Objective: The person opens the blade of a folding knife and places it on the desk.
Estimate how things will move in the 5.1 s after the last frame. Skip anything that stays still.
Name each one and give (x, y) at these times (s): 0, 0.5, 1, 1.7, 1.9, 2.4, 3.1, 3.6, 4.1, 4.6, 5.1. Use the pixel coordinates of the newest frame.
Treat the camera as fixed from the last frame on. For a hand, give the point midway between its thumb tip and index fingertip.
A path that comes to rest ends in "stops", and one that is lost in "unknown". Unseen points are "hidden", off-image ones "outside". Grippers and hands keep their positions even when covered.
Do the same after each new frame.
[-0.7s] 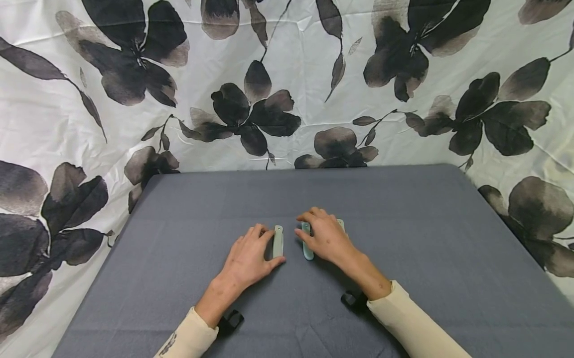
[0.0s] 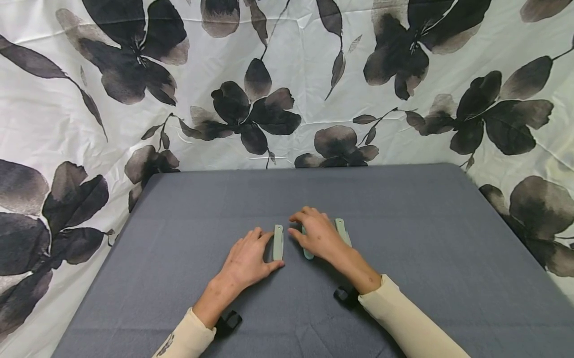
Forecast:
pale green folding knife: (278, 241) (278, 241) (278, 241) (278, 240) (277, 235) (277, 224) (279, 220) (276, 223) (276, 225) (273, 228) (271, 223)
left hand: (285, 249) (284, 251) (284, 252) (284, 251) (284, 247) (284, 235) (285, 230) (281, 223) (280, 225) stops
right hand: (295, 227) (291, 228) (290, 227) (287, 228) (286, 226) (286, 216) (288, 213) (285, 215) (286, 217) stops

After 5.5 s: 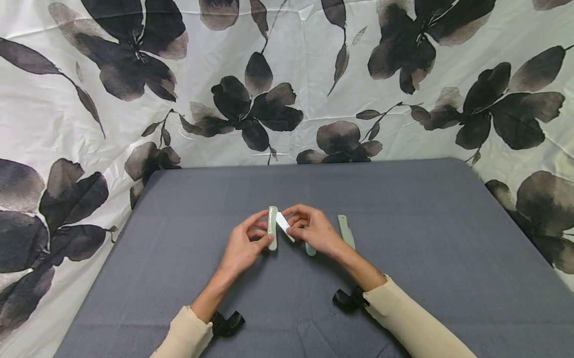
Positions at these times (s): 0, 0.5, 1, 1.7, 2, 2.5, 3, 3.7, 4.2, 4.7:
pale green folding knife: (273, 223) (273, 226) (274, 227) (275, 230) (275, 230) (277, 229) (278, 229) (279, 231) (279, 236) (282, 238)
left hand: (278, 224) (278, 227) (279, 229) (280, 233) (280, 233) (280, 234) (281, 234) (281, 237) (281, 242) (282, 245)
right hand: (290, 223) (294, 225) (297, 225) (300, 226) (301, 225) (302, 223) (303, 222) (304, 223) stops

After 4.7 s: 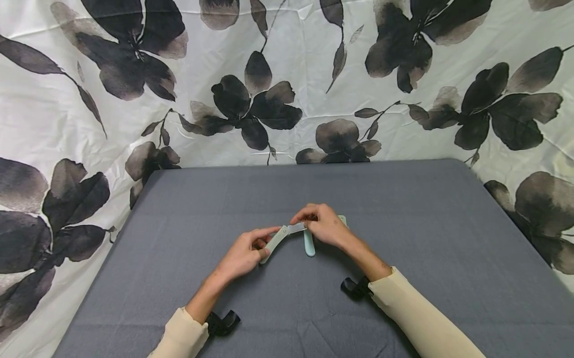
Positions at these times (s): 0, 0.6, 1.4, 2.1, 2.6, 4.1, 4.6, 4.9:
right hand: (305, 223) (305, 222) (307, 222) (305, 224) (303, 211) (292, 204) (288, 206) (287, 208)

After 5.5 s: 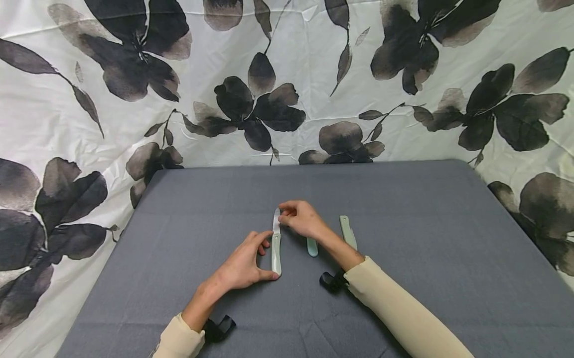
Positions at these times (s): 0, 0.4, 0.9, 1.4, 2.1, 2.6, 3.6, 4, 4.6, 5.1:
light blue folding knife: (312, 242) (312, 242) (312, 242) (312, 242) (312, 242) (312, 240) (309, 242) (306, 231) stops
left hand: (283, 255) (283, 256) (283, 256) (290, 248) (305, 248) (314, 251) (315, 251) (313, 242) (310, 237) (307, 229)
right hand: (285, 213) (284, 215) (288, 214) (303, 210) (316, 216) (315, 223) (318, 227) (314, 217) stops

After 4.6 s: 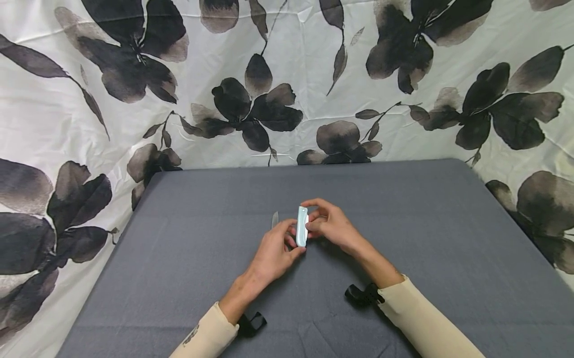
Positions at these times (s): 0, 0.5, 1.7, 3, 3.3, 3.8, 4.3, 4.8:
left hand: (308, 236) (305, 228) (307, 225) (305, 223) (305, 225) (306, 228) (306, 232) (307, 235)
right hand: (310, 216) (308, 218) (311, 219) (315, 223) (316, 224) (320, 226) stops

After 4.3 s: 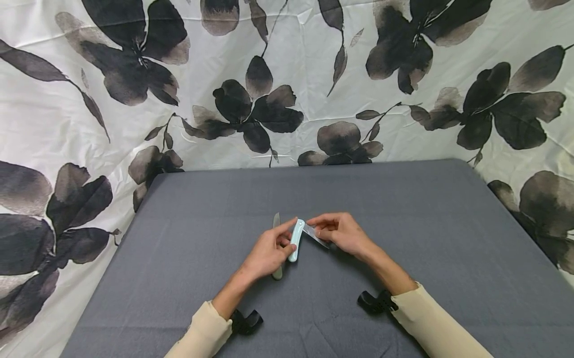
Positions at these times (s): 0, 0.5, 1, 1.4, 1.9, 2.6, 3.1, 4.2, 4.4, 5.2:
light blue folding knife: (297, 233) (298, 235) (297, 235) (299, 235) (301, 239) (300, 241) (300, 242) (300, 245) (301, 246) (303, 251)
left hand: (303, 233) (304, 237) (303, 237) (303, 238) (305, 242) (304, 246) (302, 247) (299, 249) (300, 250) (302, 254)
right hand: (319, 229) (319, 231) (320, 231) (320, 232) (322, 234) (323, 235) (322, 236) (322, 237) (322, 238) (323, 242)

